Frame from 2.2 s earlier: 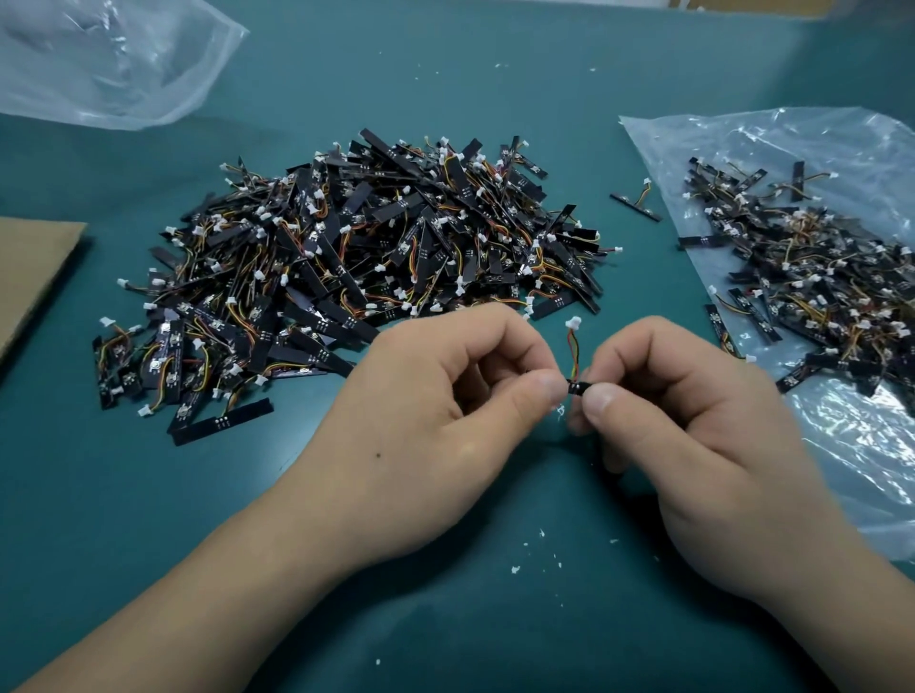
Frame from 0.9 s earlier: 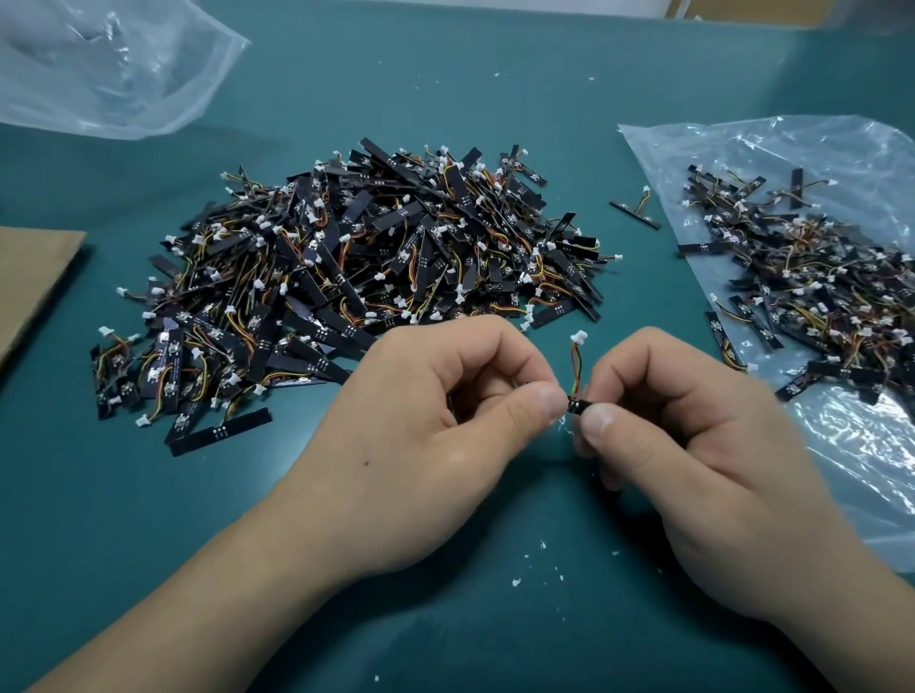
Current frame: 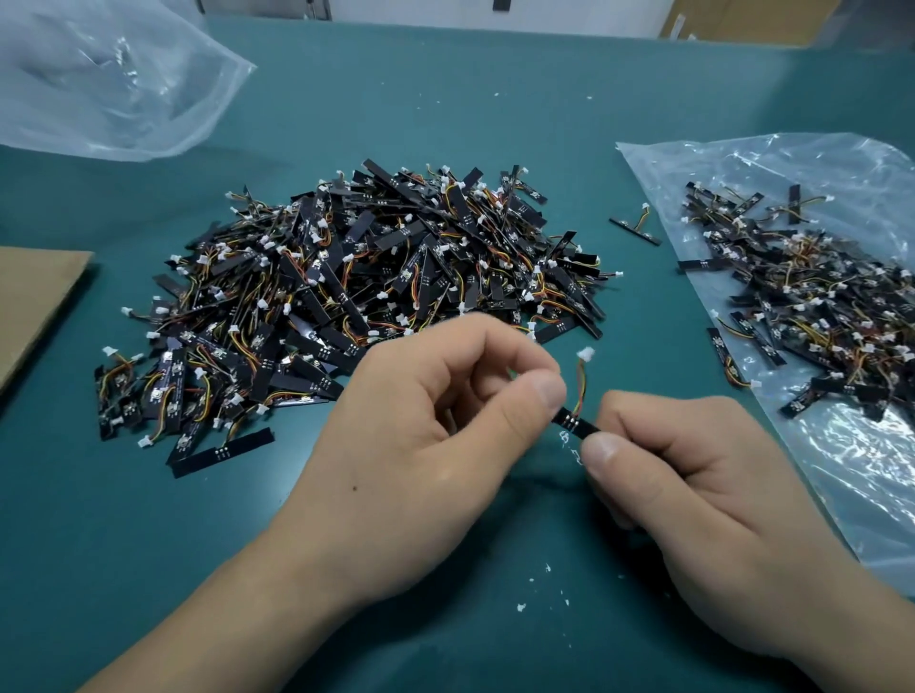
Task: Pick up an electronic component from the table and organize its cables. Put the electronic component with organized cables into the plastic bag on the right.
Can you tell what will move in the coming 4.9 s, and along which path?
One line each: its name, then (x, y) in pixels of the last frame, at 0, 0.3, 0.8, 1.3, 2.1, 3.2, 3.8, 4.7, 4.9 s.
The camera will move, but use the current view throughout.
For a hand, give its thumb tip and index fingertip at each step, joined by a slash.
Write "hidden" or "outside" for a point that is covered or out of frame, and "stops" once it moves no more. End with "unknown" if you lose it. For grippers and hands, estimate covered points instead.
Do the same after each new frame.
black circuit strip with wires and white plug: (572, 421) (538, 395) (536, 409) (558, 410) (563, 402) (566, 407) (563, 407) (560, 424) (563, 419)
left hand: (560, 385)/(562, 385) (492, 340)/(523, 343) (503, 367)/(534, 360) (541, 413)/(556, 406) (552, 410)/(554, 412) (548, 414)/(546, 417) (550, 413)/(554, 418) (549, 430)/(552, 436) (551, 418)/(554, 425)
right hand: (590, 435)/(626, 493) (635, 371)/(610, 349) (555, 445)/(564, 433) (579, 423)/(584, 426) (585, 418)/(583, 429) (577, 422)/(583, 433) (581, 410)/(588, 428) (576, 425)/(590, 444) (582, 422)/(596, 451)

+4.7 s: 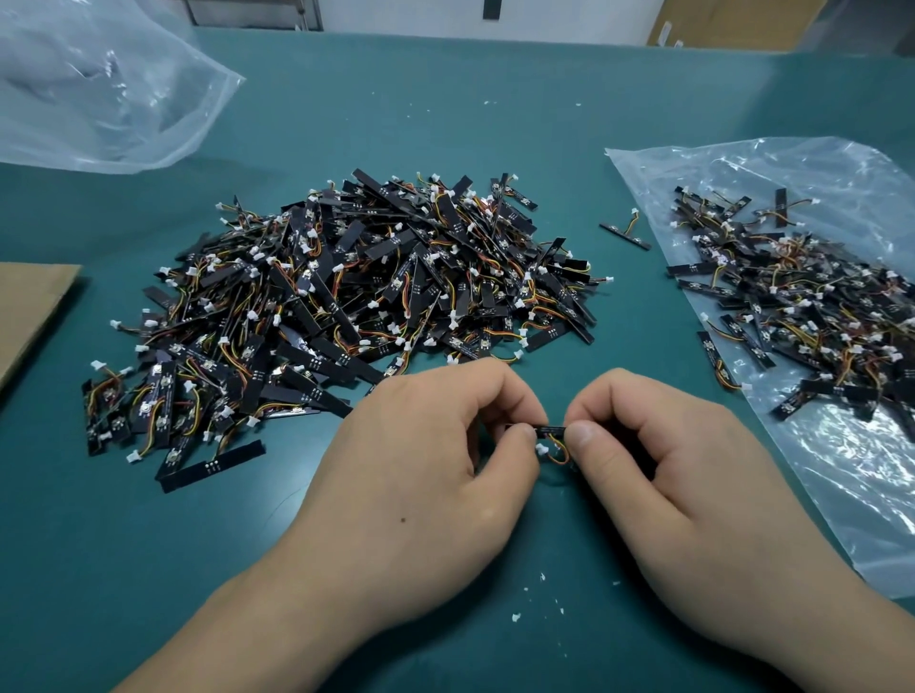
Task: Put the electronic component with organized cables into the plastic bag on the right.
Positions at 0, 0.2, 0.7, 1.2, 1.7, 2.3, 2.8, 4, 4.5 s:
black circuit strip with wires and white plug: hidden hidden hidden (488, 368) (522, 384) (557, 384) (569, 415) stops
black circuit strip with wires and white plug: hidden hidden hidden (502, 349) (519, 358) stops
left hand: (540, 437)/(543, 443) (542, 425)/(545, 432) (460, 372)/(476, 359) (464, 352)/(483, 317) (503, 357)/(525, 325) (535, 416)/(567, 346) (559, 404)/(567, 423) (541, 401)/(530, 441) (541, 401)/(527, 439)
right hand: (568, 431)/(582, 450) (573, 429)/(587, 457) (700, 341)/(637, 321) (580, 418)/(562, 410) (558, 436)/(553, 348) (598, 401)/(590, 412) (596, 410)/(578, 474) stops

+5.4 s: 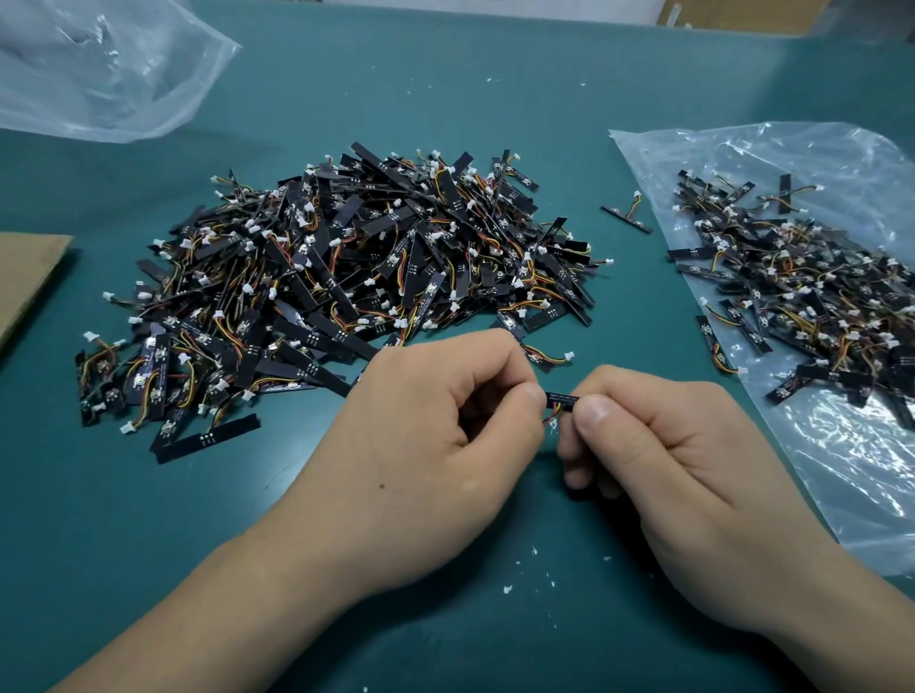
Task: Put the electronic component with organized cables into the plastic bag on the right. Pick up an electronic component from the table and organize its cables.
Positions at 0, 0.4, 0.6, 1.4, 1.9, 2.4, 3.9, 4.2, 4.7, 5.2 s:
black circuit strip with wires and white plug: (559, 400) (563, 406) (561, 406) (566, 418) (570, 419) (569, 422) hidden hidden hidden hidden
black circuit strip with wires and white plug: hidden hidden hidden hidden hidden hidden (504, 398) (549, 392) (537, 376) (572, 410)
left hand: (538, 388)/(523, 431) (537, 386)/(524, 433) (541, 388)/(523, 432) (543, 399)/(527, 440) (546, 404)/(525, 447) (548, 411)/(532, 451) (490, 382)/(502, 384) (522, 379)/(538, 385) (534, 367)/(528, 374) (555, 373)/(552, 376)
right hand: (585, 392)/(570, 456) (589, 400)/(571, 460) (584, 400)/(574, 462) (588, 406)/(580, 476) (593, 405)/(595, 479) (594, 407)/(594, 481) (563, 414)/(546, 393) (551, 402)/(547, 412) (635, 364)/(588, 418) (605, 387)/(615, 461)

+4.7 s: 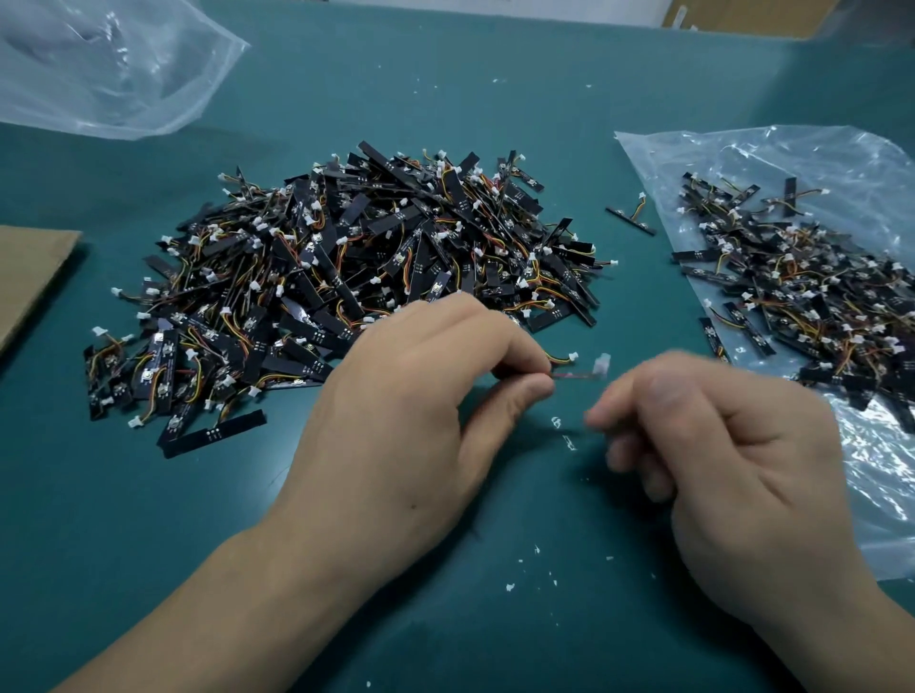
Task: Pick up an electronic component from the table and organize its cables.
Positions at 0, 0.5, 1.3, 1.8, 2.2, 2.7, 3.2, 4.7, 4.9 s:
black circuit strip with wires and white plug: (540, 376) (575, 410) (577, 410) (572, 399) (570, 396) (570, 398) (574, 394) (560, 400) (558, 405)
left hand: (538, 367)/(531, 373) (558, 373)/(555, 376) (551, 415)/(547, 451) (550, 403)/(556, 434) (546, 393)/(545, 431) (550, 395)/(550, 429) (555, 391)/(560, 423) (538, 392)/(533, 436) (540, 401)/(520, 440)
right hand: (638, 365)/(591, 418) (608, 388)/(617, 461) (612, 399)/(601, 455) (601, 388)/(594, 445) (598, 388)/(587, 437) (598, 387)/(582, 438) (600, 382)/(584, 425) (586, 394)/(575, 438) (584, 397)/(573, 441)

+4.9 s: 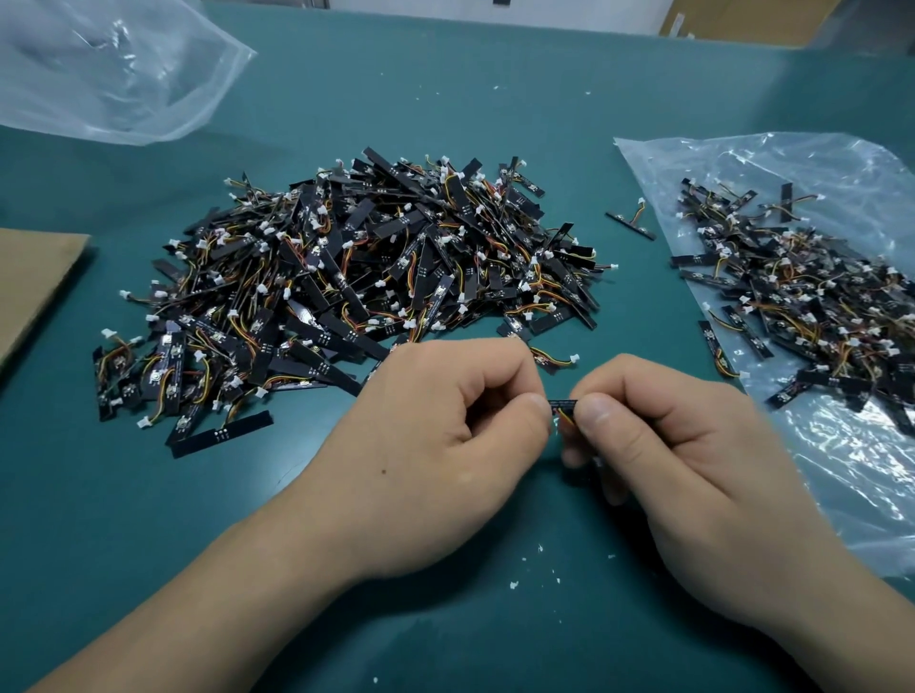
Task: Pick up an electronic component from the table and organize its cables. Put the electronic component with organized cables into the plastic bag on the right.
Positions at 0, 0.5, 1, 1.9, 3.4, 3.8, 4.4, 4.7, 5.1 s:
black circuit strip with wires and white plug: (522, 337) (522, 337) (534, 358) (558, 398) (572, 392) (580, 389) (578, 393) (574, 391) (569, 395)
left hand: (544, 401)/(525, 440) (539, 364)/(564, 345) (539, 376)/(563, 387) (531, 361)/(533, 352) (551, 375)/(547, 411) (555, 378)/(553, 409) (560, 383)/(543, 415) (558, 386)/(539, 417) (547, 386)/(525, 422)
right hand: (588, 398)/(577, 441) (736, 297)/(684, 279) (547, 422)/(526, 376) (583, 416)/(576, 421) (604, 393)/(602, 445) (617, 386)/(608, 445) (608, 385)/(600, 444) (604, 381)/(595, 441) (597, 390)/(594, 449)

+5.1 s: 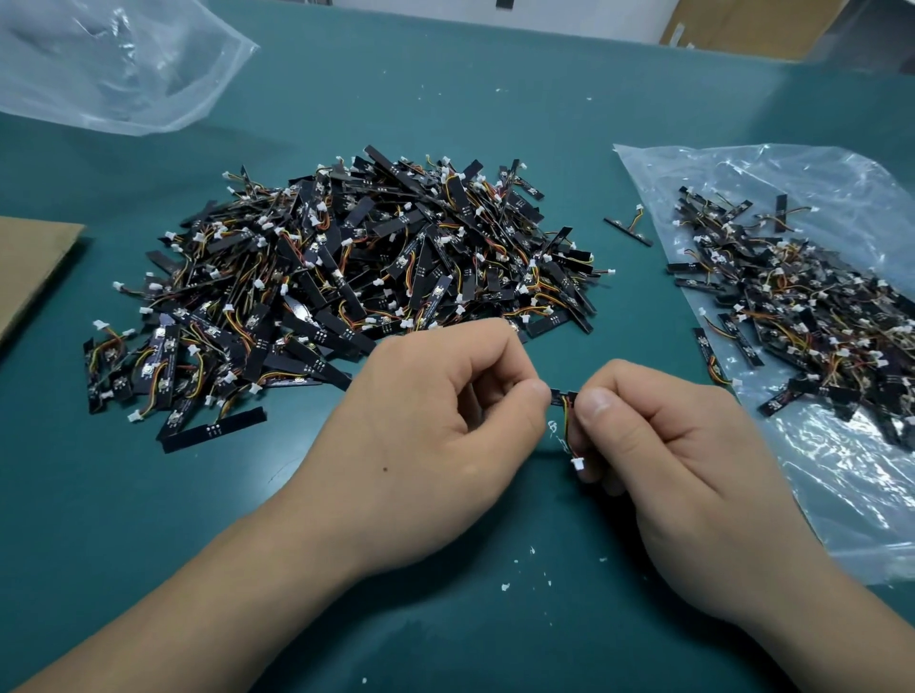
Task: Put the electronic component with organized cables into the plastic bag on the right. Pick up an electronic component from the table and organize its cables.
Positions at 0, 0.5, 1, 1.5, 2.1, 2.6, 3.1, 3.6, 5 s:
left hand: (541, 388)/(519, 423) (554, 391)/(528, 426) (550, 395)/(529, 426) (552, 399)/(528, 433) (550, 397)/(526, 435) (556, 400)/(531, 434) (546, 392)/(526, 429) (551, 389)/(531, 422) (482, 378)/(498, 373)
right hand: (591, 393)/(586, 452) (597, 397)/(595, 454) (594, 403)/(591, 456) (592, 406)/(588, 462) (591, 411)/(596, 467) (597, 410)/(610, 469) (587, 406)/(591, 463) (587, 402)/(590, 458) (608, 377)/(581, 351)

